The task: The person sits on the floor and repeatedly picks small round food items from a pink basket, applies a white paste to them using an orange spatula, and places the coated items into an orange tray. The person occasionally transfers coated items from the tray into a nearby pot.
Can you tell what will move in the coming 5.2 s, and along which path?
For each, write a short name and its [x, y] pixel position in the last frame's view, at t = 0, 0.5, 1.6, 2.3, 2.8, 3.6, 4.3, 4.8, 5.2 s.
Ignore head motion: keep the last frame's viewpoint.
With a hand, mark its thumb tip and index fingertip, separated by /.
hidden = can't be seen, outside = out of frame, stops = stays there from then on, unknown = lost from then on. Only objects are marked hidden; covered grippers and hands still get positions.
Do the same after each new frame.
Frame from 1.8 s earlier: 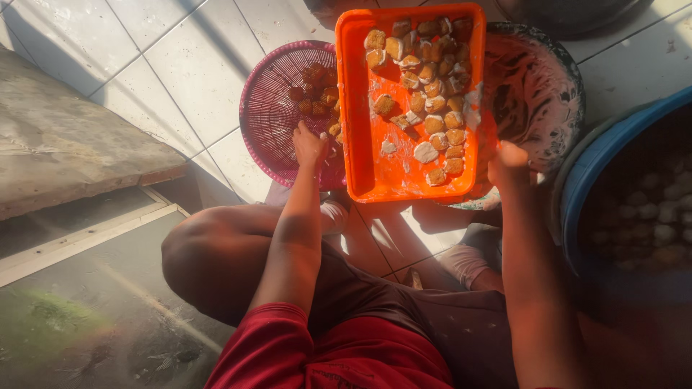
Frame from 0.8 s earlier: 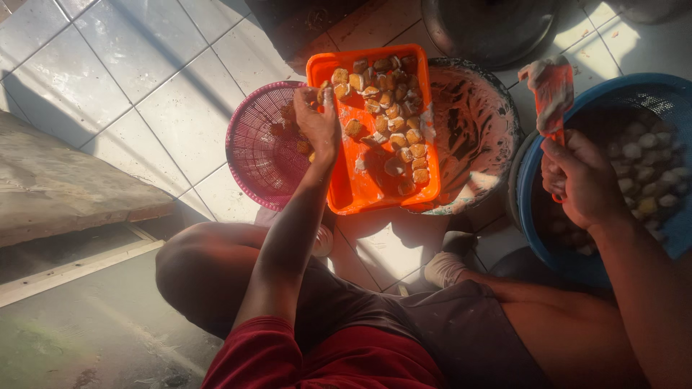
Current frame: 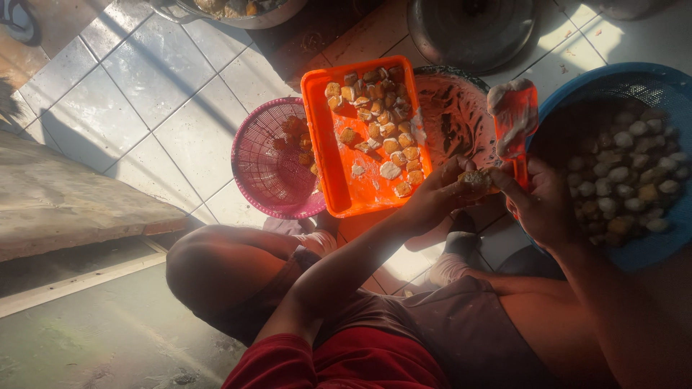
orange spatula: [516, 138] [507, 145] [535, 145] [504, 156] [518, 144] [464, 166] [485, 189] [529, 149] [529, 153]
brown fried tofu piece: [475, 178] [457, 134] [485, 154] [453, 146] [359, 139] stops
left hand: [465, 177]/[473, 172] [447, 143]/[446, 140] [474, 187]/[482, 132] [463, 166]/[456, 133] [373, 143]/[362, 128] [306, 187]/[285, 172] [309, 182]/[302, 173] [317, 182]/[308, 161] [316, 181]/[315, 168]
right hand: [497, 176]/[499, 175] [521, 166]/[495, 181] [543, 167]/[545, 169] [524, 182]/[509, 185] [534, 165]/[513, 180] [477, 177]/[478, 179] [501, 200]/[500, 203] [537, 173]/[527, 176] [536, 174]/[528, 180]

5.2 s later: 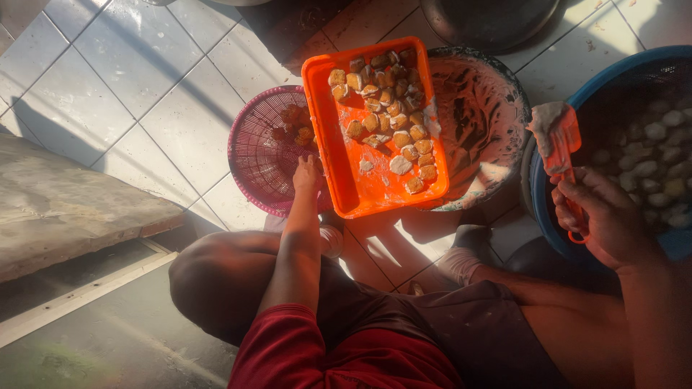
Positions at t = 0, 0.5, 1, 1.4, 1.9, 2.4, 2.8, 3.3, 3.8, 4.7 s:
orange spatula: [561, 157] [586, 146] [569, 152] [571, 156] [508, 177] [537, 176] [548, 182] [534, 175] [513, 157] [451, 145]
brown fried tofu piece: hidden [298, 114] [520, 195] [515, 199] [473, 151] [493, 157] [475, 153] [398, 115] [348, 115] [348, 115]
left hand: [316, 171]/[314, 156] [303, 110]/[296, 108] [508, 205]/[509, 198] [503, 204]/[509, 200] [473, 175]/[472, 163] [486, 203]/[490, 151] [484, 183]/[481, 155] [400, 131]/[390, 108] [312, 109]/[301, 102] [320, 179]/[317, 169]
right hand: [568, 182]/[559, 187] [574, 182]/[564, 186] [524, 210]/[530, 199] [531, 211]/[532, 200] [524, 212]/[492, 214] [553, 206]/[542, 197] [567, 207]/[580, 190] [552, 209]/[532, 208] [519, 191]/[508, 188] [451, 134]/[447, 125]

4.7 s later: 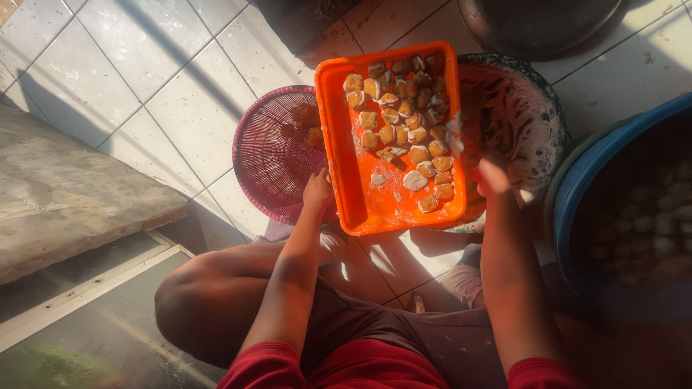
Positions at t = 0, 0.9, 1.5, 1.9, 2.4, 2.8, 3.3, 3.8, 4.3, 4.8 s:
orange spatula: [472, 160] [598, 150] [594, 202] [589, 205] [534, 221] [579, 232] [556, 242] [508, 221] [562, 192] [492, 152]
brown fried tofu piece: hidden [284, 130] [548, 257] [549, 257] [516, 223] [519, 254] [482, 232] [466, 211] [394, 170] [405, 178]
left hand: [330, 180]/[328, 169] [290, 126]/[286, 118] [530, 249]/[515, 239] [527, 250]/[536, 235] [504, 238]/[501, 190] [506, 265]/[513, 198] [477, 224]/[475, 202] [463, 218]/[451, 180] [406, 169]/[394, 138] [309, 178]/[285, 180]
right hand: [474, 148]/[471, 139] [597, 185]/[593, 200] [548, 257]/[549, 248] [560, 256]/[548, 252] [561, 261]/[534, 253] [586, 265]/[593, 247] [572, 275]/[581, 257] [541, 261]/[522, 264] [568, 235]/[541, 234] [495, 160]/[491, 162]

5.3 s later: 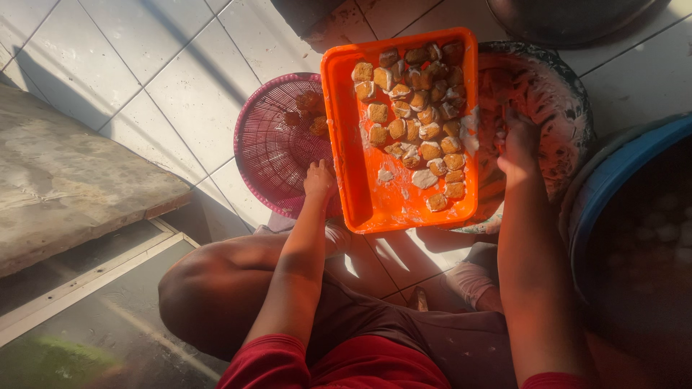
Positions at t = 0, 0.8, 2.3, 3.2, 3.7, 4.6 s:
orange spatula: [506, 113] [633, 174] [625, 209] [615, 201] [544, 140] [503, 116]
brown fried tofu piece: hidden [440, 124] [551, 197] [404, 130] hidden hidden
left hand: [329, 169]/[324, 162] [465, 121]/[448, 101] [556, 231]/[561, 174] [411, 139]/[398, 117] [301, 104]/[288, 97] [343, 164]/[336, 147]
right hand: [510, 110]/[503, 108] [596, 220]/[603, 228] [631, 247]/[653, 223] [629, 252]/[592, 236] [549, 174]/[537, 171] [513, 102]/[510, 97]

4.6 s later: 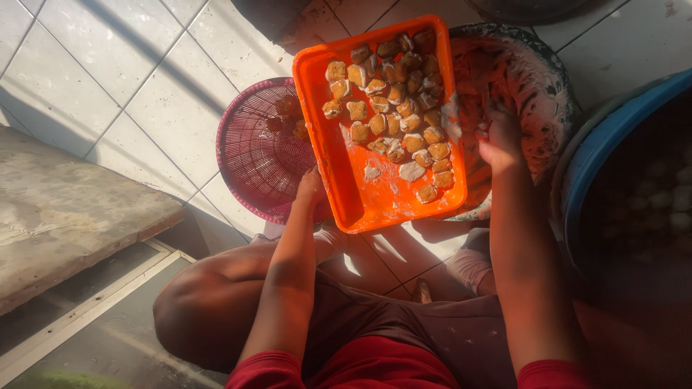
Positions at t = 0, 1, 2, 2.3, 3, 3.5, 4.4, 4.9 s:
orange spatula: [481, 113] [585, 204] [580, 203] [527, 222] [548, 232] [581, 227] [607, 192] [580, 194]
brown fried tofu piece: hidden [531, 247] [513, 238] [476, 207] [478, 224] [339, 136] hidden hidden
left hand: [332, 176]/[323, 160] [525, 258]/[523, 234] [490, 235]/[506, 230] [463, 213]/[462, 203] [482, 244]/[479, 208] [346, 139]/[325, 118] [308, 148]/[296, 140] [325, 93]/[317, 91]
right hand: [489, 99]/[485, 94] [525, 264]/[540, 253] [543, 252]/[546, 240] [557, 260]/[532, 257] [559, 265]/[572, 243] [596, 259]/[550, 264] [617, 225]/[573, 242] [550, 251]/[537, 244]

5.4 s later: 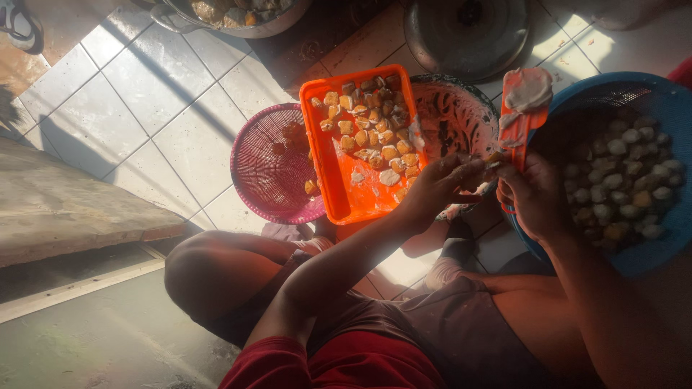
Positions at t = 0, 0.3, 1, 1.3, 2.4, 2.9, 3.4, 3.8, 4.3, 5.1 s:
orange spatula: [520, 124] [488, 132] [503, 131] [495, 142] [456, 161] [433, 66] outside [285, 1] outside outside
brown fried tofu piece: [492, 163] [452, 125] [459, 131] [448, 134] hidden hidden hidden hidden hidden hidden
left hand: [469, 167]/[478, 167] [444, 121]/[450, 124] [464, 153]/[458, 107] [461, 147]/[457, 131] [316, 195]/[314, 167] [331, 233]/[337, 191] [338, 188]/[338, 163] [365, 187]/[356, 184] [382, 189]/[379, 177] [376, 187]/[370, 181]
right hand: [497, 164]/[492, 165] [506, 154]/[475, 171] [509, 156]/[516, 145] [503, 167]/[512, 154] [461, 163]/[468, 160] [441, 96]/[439, 94] outside outside outside outside

